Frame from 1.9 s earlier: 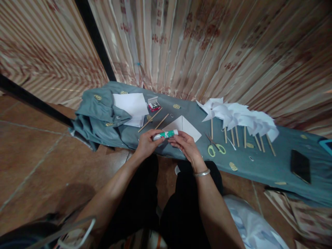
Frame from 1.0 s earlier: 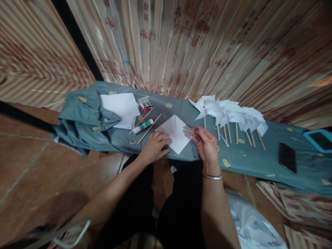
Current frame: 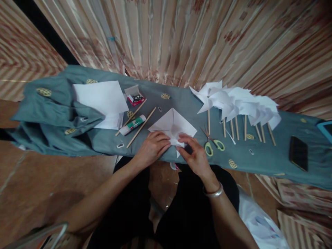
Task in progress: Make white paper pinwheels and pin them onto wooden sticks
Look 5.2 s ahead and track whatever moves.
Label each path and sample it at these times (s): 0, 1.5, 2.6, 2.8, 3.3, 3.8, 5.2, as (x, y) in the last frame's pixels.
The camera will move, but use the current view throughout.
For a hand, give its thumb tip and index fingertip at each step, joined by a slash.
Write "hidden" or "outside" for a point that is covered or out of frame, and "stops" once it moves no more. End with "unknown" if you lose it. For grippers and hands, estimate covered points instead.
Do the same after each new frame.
right hand: (178, 148)/(177, 143) (177, 144)/(175, 144) (180, 146)/(171, 139) (180, 145)/(171, 139) (176, 144)/(170, 136) (177, 144)/(171, 136) (191, 133)/(193, 126)

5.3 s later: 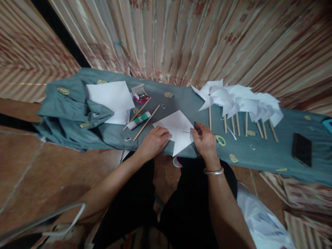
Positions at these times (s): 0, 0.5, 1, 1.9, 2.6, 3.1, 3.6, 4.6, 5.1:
left hand: (169, 139)/(171, 138) (177, 153)/(179, 146) (174, 147)/(175, 147) (176, 154)/(182, 148) (176, 151)/(180, 148) (176, 150)/(180, 148) (176, 150)/(179, 149) (176, 151)/(178, 150) (176, 151)/(178, 151)
right hand: (192, 129)/(195, 124) (191, 137)/(193, 132) (199, 138)/(193, 132) (182, 142)/(183, 142) (181, 141)/(182, 143) (181, 141)/(179, 139) (181, 145)/(174, 137) (178, 144)/(173, 137) (177, 146)/(173, 137)

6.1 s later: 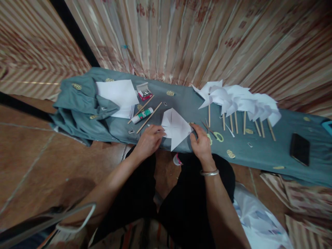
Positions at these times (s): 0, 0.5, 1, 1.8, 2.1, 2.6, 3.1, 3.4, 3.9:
left hand: (162, 136)/(167, 136) (172, 149)/(176, 144) (164, 142)/(168, 142) (175, 143)/(176, 143) (176, 145)/(178, 145) (172, 143)/(176, 141) (172, 143)/(177, 138) (174, 145)/(177, 142) (173, 144)/(177, 143)
right hand: (192, 134)/(191, 125) (193, 135)/(191, 129) (195, 137)/(187, 130) (195, 139)/(186, 131) (199, 142)/(192, 134) (184, 139)/(182, 138) (183, 135)/(180, 134) (185, 137)/(178, 134) (184, 137)/(176, 132)

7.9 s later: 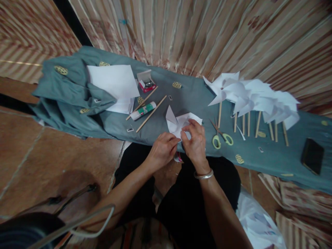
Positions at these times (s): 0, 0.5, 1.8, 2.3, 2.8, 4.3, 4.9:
left hand: (176, 144)/(181, 142) (176, 145)/(181, 144) (167, 138)/(170, 137) (182, 153)/(185, 145) (174, 145)/(180, 142) (178, 142)/(182, 136) (178, 143)/(184, 138)
right hand: (183, 131)/(181, 130) (181, 138)/(177, 129) (202, 139)/(198, 126) (197, 131)/(196, 120) (201, 134)/(200, 127) (191, 132)/(190, 131) (186, 131)/(185, 132)

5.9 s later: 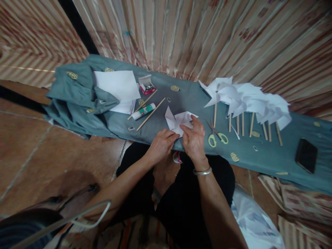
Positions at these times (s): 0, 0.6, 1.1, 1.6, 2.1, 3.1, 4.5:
left hand: (175, 140)/(181, 137) (175, 140)/(180, 136) (174, 143)/(180, 137) (159, 183)/(170, 176) (164, 150)/(172, 143) (173, 131)/(177, 131) (173, 131)/(178, 130)

